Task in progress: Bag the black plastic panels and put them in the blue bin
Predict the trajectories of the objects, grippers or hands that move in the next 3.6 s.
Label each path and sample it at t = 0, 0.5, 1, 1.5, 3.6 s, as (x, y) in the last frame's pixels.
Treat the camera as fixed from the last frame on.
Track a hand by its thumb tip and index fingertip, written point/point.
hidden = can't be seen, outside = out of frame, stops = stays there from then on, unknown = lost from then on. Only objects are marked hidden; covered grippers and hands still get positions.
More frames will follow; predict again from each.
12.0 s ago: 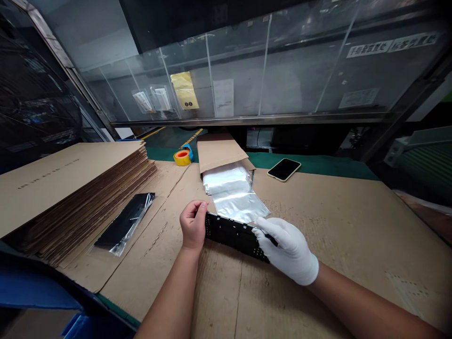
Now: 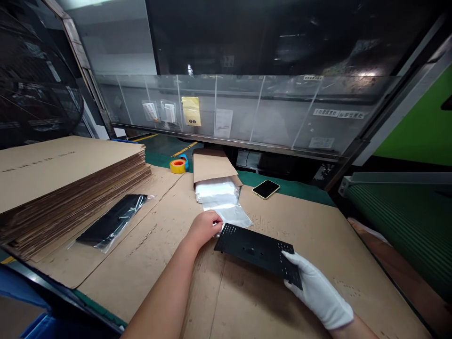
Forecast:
black perforated plastic panel: (257, 254) (255, 241) (241, 233) (222, 213) (122, 187)
clear plastic bag: (231, 217) (228, 217) (212, 209) (217, 214) (129, 187)
left hand: (220, 223)/(222, 227) (219, 223)/(222, 227) (225, 226)/(228, 230) (244, 236)/(246, 234) unknown
right hand: (284, 274)/(281, 254) (278, 242)/(276, 237) (258, 243)/(254, 234) (243, 225)/(237, 222) (136, 199)/(146, 198)

